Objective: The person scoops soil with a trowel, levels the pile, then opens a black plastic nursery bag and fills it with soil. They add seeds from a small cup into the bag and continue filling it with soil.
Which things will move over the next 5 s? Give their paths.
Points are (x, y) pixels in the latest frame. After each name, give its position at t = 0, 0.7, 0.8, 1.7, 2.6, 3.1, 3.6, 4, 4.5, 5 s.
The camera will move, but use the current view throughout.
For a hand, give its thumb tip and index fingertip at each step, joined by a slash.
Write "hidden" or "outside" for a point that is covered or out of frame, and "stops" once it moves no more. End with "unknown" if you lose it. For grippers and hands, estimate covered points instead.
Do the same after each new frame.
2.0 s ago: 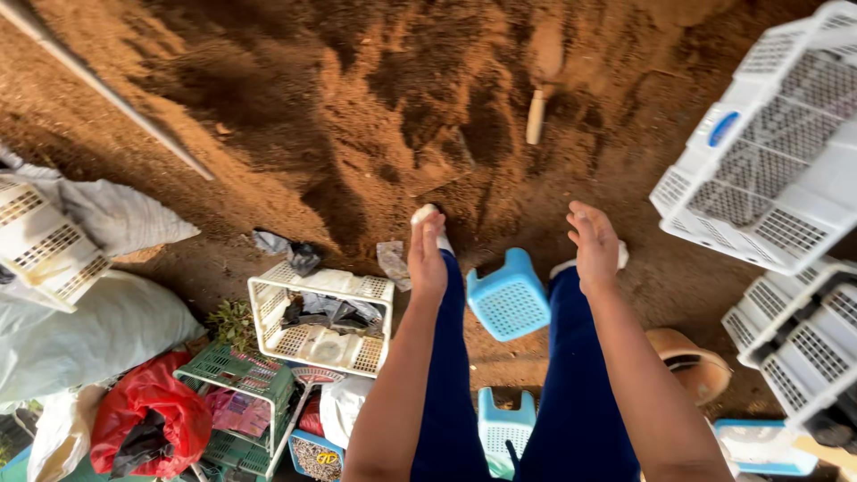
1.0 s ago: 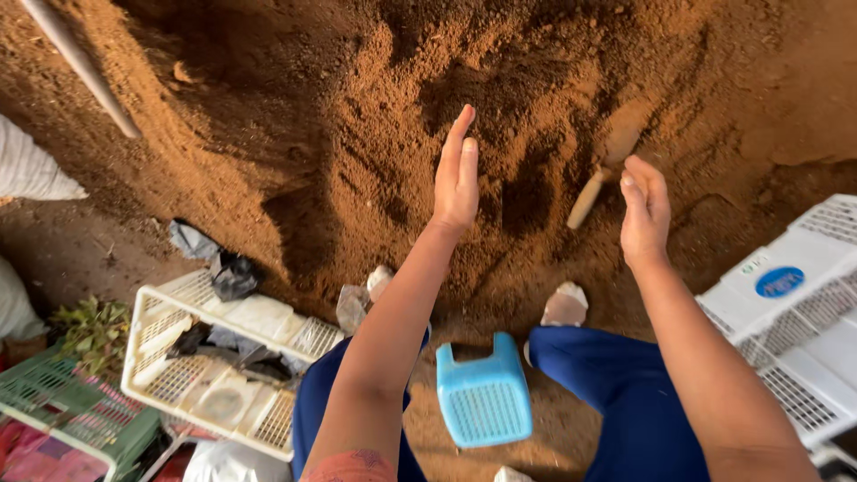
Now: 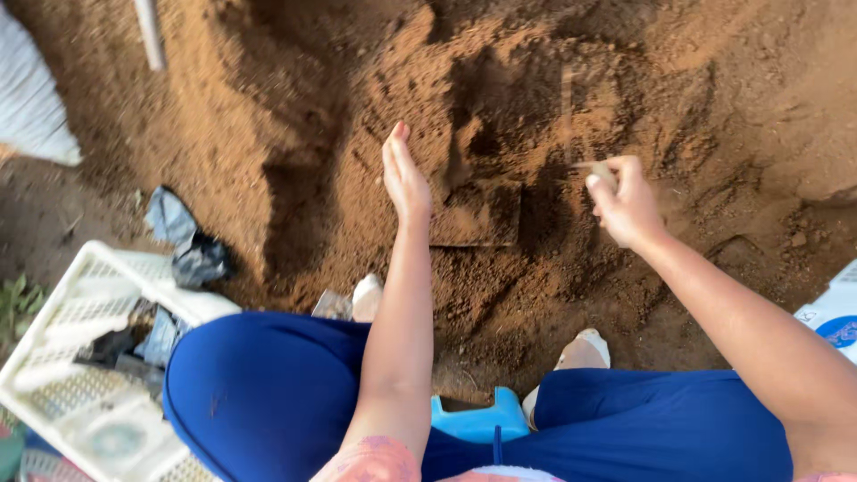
wooden-handled trowel: (576, 147) (491, 181) (490, 186) (539, 298) (794, 298) (570, 170) (852, 141) outside (716, 220) (736, 174)
soil-covered rectangular scoop: (475, 214) (475, 214) (475, 214) (470, 215) (446, 225) (444, 224) (441, 222) (442, 221) (440, 221) (430, 224)
left hand: (393, 131)/(396, 114) (323, 225)/(340, 203) (332, 226)/(349, 204) (415, 221)/(419, 208) (506, 193)/(500, 179) (500, 197)/(493, 183) (498, 194)/(492, 179) (494, 196)/(488, 181) (496, 197)/(487, 180) (483, 197)/(467, 184)
right hand: (594, 179)/(604, 169) (506, 207)/(520, 202) (504, 217)/(519, 206) (548, 319)/(561, 306) (778, 286)/(784, 300) (562, 189)/(567, 193) (838, 168)/(839, 182) (850, 221)/outside (711, 232)/(730, 237) (718, 210)/(714, 224)

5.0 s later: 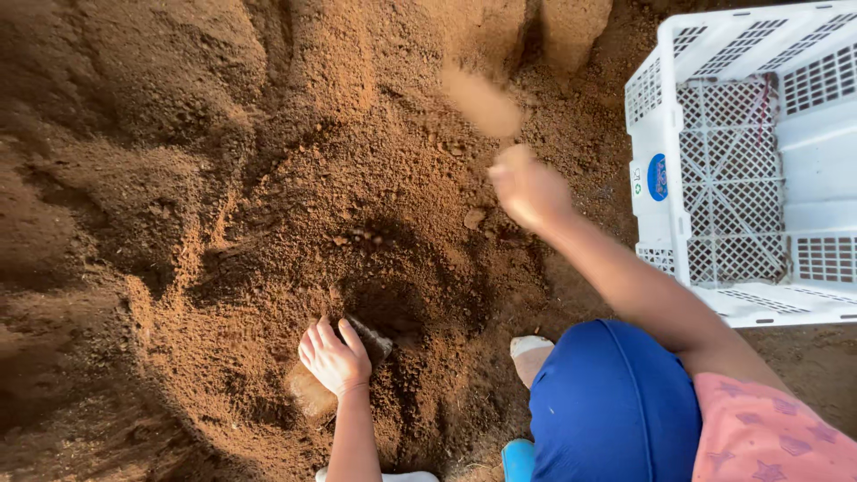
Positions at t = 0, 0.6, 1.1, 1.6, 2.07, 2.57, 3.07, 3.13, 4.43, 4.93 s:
wooden-handled trowel: (493, 118) (703, 65) (676, 75) (520, 160) (365, 168) (583, 193) (339, 221) (335, 200) hidden (527, 86)
right hand: (497, 170)/(509, 177) (674, 97)/(694, 92) (653, 105)/(668, 105) (517, 184)/(527, 187) (403, 217)/(412, 219) (563, 228)/(578, 226) (370, 259)/(380, 242) (382, 245)/(391, 228) unknown

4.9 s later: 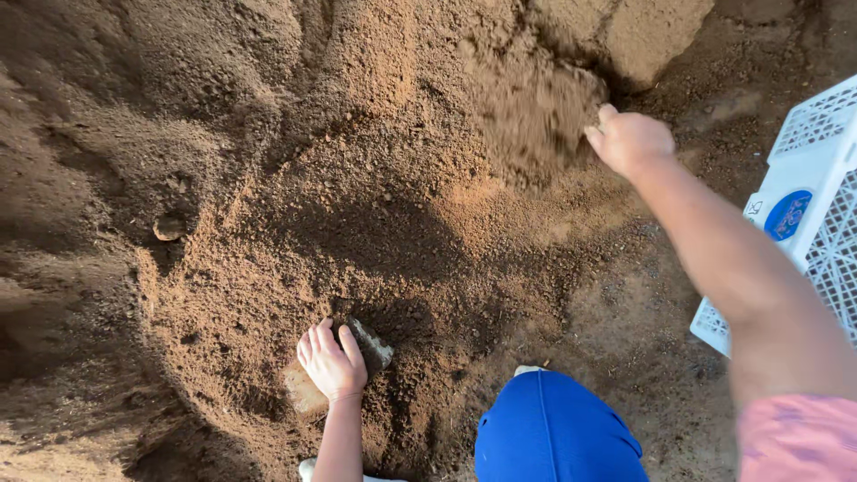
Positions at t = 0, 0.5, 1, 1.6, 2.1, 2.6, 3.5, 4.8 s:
wooden-handled trowel: (583, 100) (619, 104) (658, 108) (502, 164) (366, 142) (565, 197) (674, 261) (576, 100)
right hand: (585, 125)/(611, 126) (609, 28)/(641, 29) (643, 165)/(661, 166) (494, 184)/(499, 191) (403, 206)/(418, 197) (542, 237)/(550, 243) (630, 293)/(654, 289) (562, 140)/(581, 141)

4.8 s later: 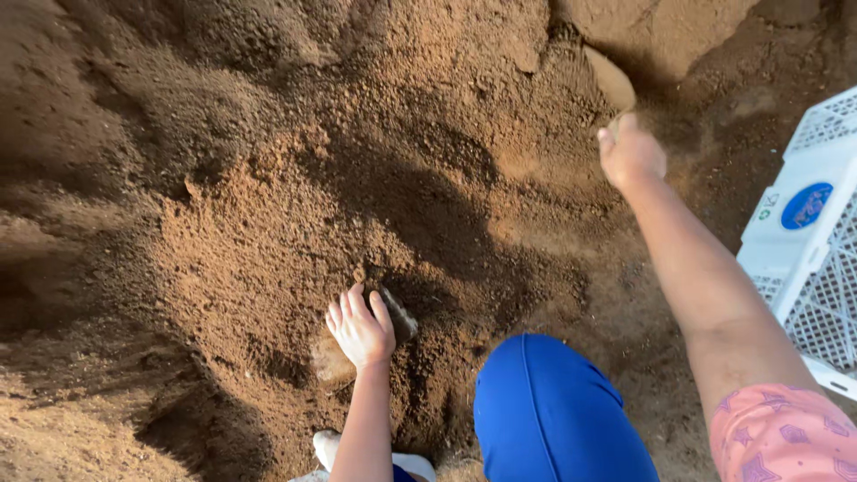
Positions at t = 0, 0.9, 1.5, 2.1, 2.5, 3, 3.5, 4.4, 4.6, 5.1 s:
wooden-handled trowel: (616, 88) (549, 27) outside (609, 87) (742, 28) (695, 115) (646, 133) (642, 190) (557, 210) (583, 65)
left hand: (372, 292)/(357, 285) (402, 256)/(388, 238) (394, 259)/(388, 247) (392, 259)/(385, 246) (393, 260)/(386, 247) (393, 261)/(385, 249) (402, 258)/(389, 245) (402, 258)/(386, 243) (400, 258)/(387, 243) (397, 258)/(378, 251)
right hand: (599, 127)/(615, 130) (548, 71)/(567, 72) (642, 22)/(671, 31) (629, 126)/(639, 128) (722, 75)/(757, 72) (676, 163)/(698, 161) (613, 157)/(620, 168) (613, 219)/(632, 223) (535, 234)/(539, 241) (620, 122)/(624, 150)

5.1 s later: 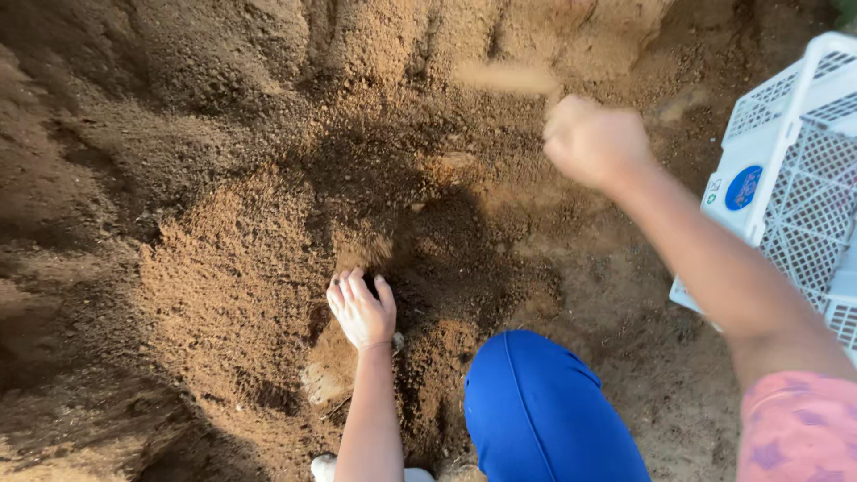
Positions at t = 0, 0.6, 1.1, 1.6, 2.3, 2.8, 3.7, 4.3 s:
wooden-handled trowel: (525, 80) outside (580, 82) outside (571, 46) (549, 90) (438, 167) (630, 127)
right hand: (565, 128)/(573, 152) outside/(687, 7) (587, 98)/(617, 97) outside/(626, 6) unknown

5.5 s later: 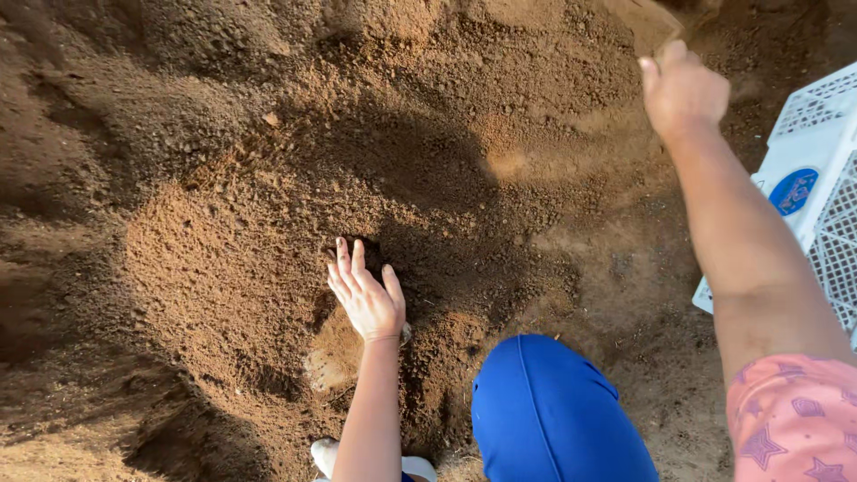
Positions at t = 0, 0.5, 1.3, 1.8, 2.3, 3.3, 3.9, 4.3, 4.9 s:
wooden-handled trowel: (662, 29) (587, 83) (331, 77) (730, 119) (457, 172) (535, 110) (492, 300) (346, 277) (234, 354)
left hand: (385, 265)/(354, 243) (386, 266)/(357, 244) (381, 262)/(355, 240) (384, 262)/(356, 240) (385, 261)/(356, 239) (380, 352)/(329, 334) (384, 361)/(334, 335) (379, 366)/(337, 339) (338, 401)/(321, 385)
right hand: (637, 61)/(665, 71) (561, 100)/(559, 122) (368, 149)/(381, 148) (693, 133)/(711, 143) (443, 194)/(449, 200) (527, 152)/(554, 130) (457, 292)/(461, 302) (344, 279)/(350, 287) (283, 358)/(298, 343)

